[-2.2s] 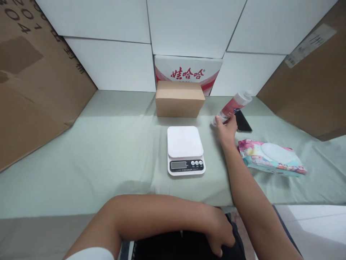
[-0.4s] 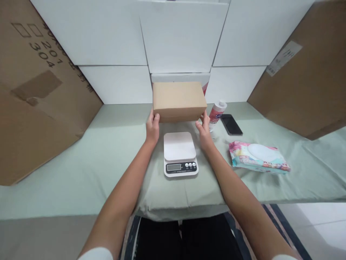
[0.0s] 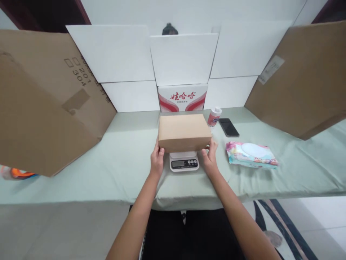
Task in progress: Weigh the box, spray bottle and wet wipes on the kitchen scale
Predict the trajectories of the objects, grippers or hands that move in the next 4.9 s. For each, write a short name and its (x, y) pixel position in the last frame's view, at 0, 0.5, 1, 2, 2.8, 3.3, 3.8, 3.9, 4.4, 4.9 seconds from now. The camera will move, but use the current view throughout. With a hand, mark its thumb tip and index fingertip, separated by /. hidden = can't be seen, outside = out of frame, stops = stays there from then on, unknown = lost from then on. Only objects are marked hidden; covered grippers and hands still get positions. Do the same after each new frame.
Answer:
small brown cardboard box: (184, 133) (184, 133) (184, 133) (182, 131) (182, 132) (184, 133) (179, 115) stops
right hand: (203, 149)/(207, 136) (201, 148)/(203, 138) (199, 149)/(202, 141) (199, 148)/(202, 139) (288, 178)/(298, 169) (204, 151)/(212, 136) (191, 124)/(196, 115) (190, 123)/(194, 115) (198, 132)/(202, 123) unknown

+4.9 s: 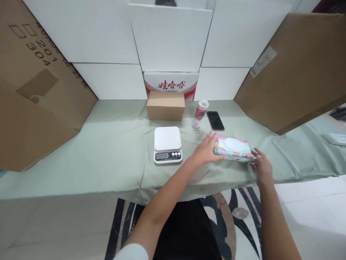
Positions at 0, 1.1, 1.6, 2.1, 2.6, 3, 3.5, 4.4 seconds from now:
colorful pack of wet wipes: (233, 149) (170, 133) (168, 133) (168, 133) (168, 133) (167, 133) (168, 132) (227, 142)
left hand: (227, 159)/(217, 133) (163, 142)/(156, 123) (158, 141)/(153, 123) (153, 142)/(150, 121) (152, 142)/(150, 121) (157, 144)/(151, 121) (163, 143)/(152, 121) (222, 150)/(212, 128)

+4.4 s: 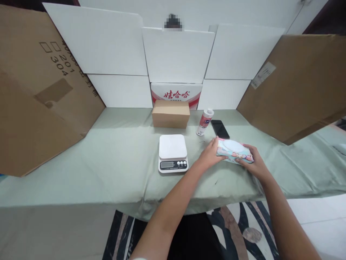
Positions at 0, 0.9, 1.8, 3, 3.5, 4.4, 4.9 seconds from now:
small brown cardboard box: (171, 114) (171, 114) (171, 114) (171, 114) (171, 114) (177, 131) (176, 135)
white bottle with pink label: (204, 122) (202, 121) (175, 133) (202, 122) (204, 119) stops
left hand: (230, 159)/(218, 136) (204, 257)/(203, 257) (213, 256)/(211, 254) (210, 255)/(208, 252) (212, 183)/(212, 177) (144, 148)/(149, 136) (146, 154)/(149, 141)
right hand: (236, 159)/(242, 145) (194, 129)/(199, 125) (180, 138)/(181, 128) (195, 131)/(199, 130) (194, 128)/(203, 120) (191, 149)/(199, 135) (192, 150)/(199, 136)

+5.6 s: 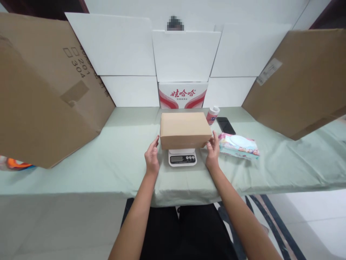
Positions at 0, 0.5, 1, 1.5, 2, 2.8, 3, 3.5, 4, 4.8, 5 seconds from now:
small brown cardboard box: (185, 131) (184, 116) (176, 113) (179, 110) stops
white bottle with pink label: (212, 116) (212, 116) (212, 116) (212, 116) (212, 116) (189, 120) (182, 128) (183, 129) (183, 129) (211, 117) (212, 117)
left hand: (155, 147)/(158, 137) (154, 131)/(158, 123) (156, 118)/(159, 116) (160, 120)/(162, 119) (165, 121)/(165, 119) (162, 121)/(163, 119) (161, 120)/(162, 118) (158, 120)/(161, 118) stops
right hand: (207, 143)/(212, 131) (202, 132)/(208, 118) (191, 121)/(193, 115) (191, 123)/(192, 118) (197, 122)/(198, 116) (183, 132)/(185, 124) (180, 139)/(179, 132) (196, 125)/(195, 116) (181, 137)/(182, 133) (204, 122)/(211, 117) (203, 120)/(217, 114)

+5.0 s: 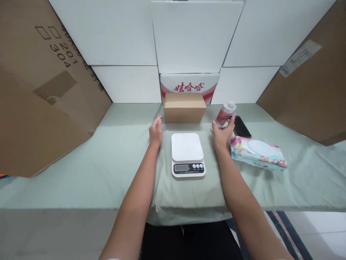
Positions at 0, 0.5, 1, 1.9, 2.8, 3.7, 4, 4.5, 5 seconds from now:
colorful pack of wet wipes: (258, 153) (259, 153) (251, 148) (189, 141) (188, 140) (202, 147) (260, 155) (265, 155) (260, 152)
left hand: (159, 118)/(162, 115) (244, 167)/(236, 142) (249, 160)/(233, 131) (177, 147)/(165, 129) (182, 153)/(166, 125) (195, 162)/(182, 130) (251, 167)/(240, 133) (257, 164)/(248, 137) (244, 239)/(240, 233)
right hand: (213, 120)/(231, 112) (279, 162)/(296, 149) (253, 157)/(270, 137) (214, 139)/(214, 123) (196, 151)/(201, 126) (213, 161)/(218, 132) (263, 166)/(266, 145) (265, 163)/(280, 143) (213, 124)/(220, 119)

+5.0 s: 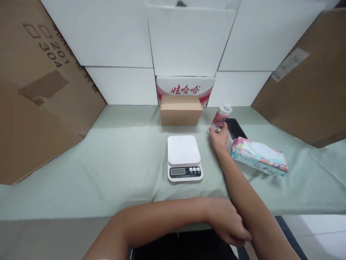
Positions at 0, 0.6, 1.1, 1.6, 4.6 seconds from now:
white bottle with pink label: (220, 118) (192, 132) (189, 133) (199, 127) (228, 121)
right hand: (211, 127)/(217, 122) (181, 146)/(193, 146) (201, 134)/(205, 121) (189, 140)/(195, 137) (201, 117)/(201, 110)

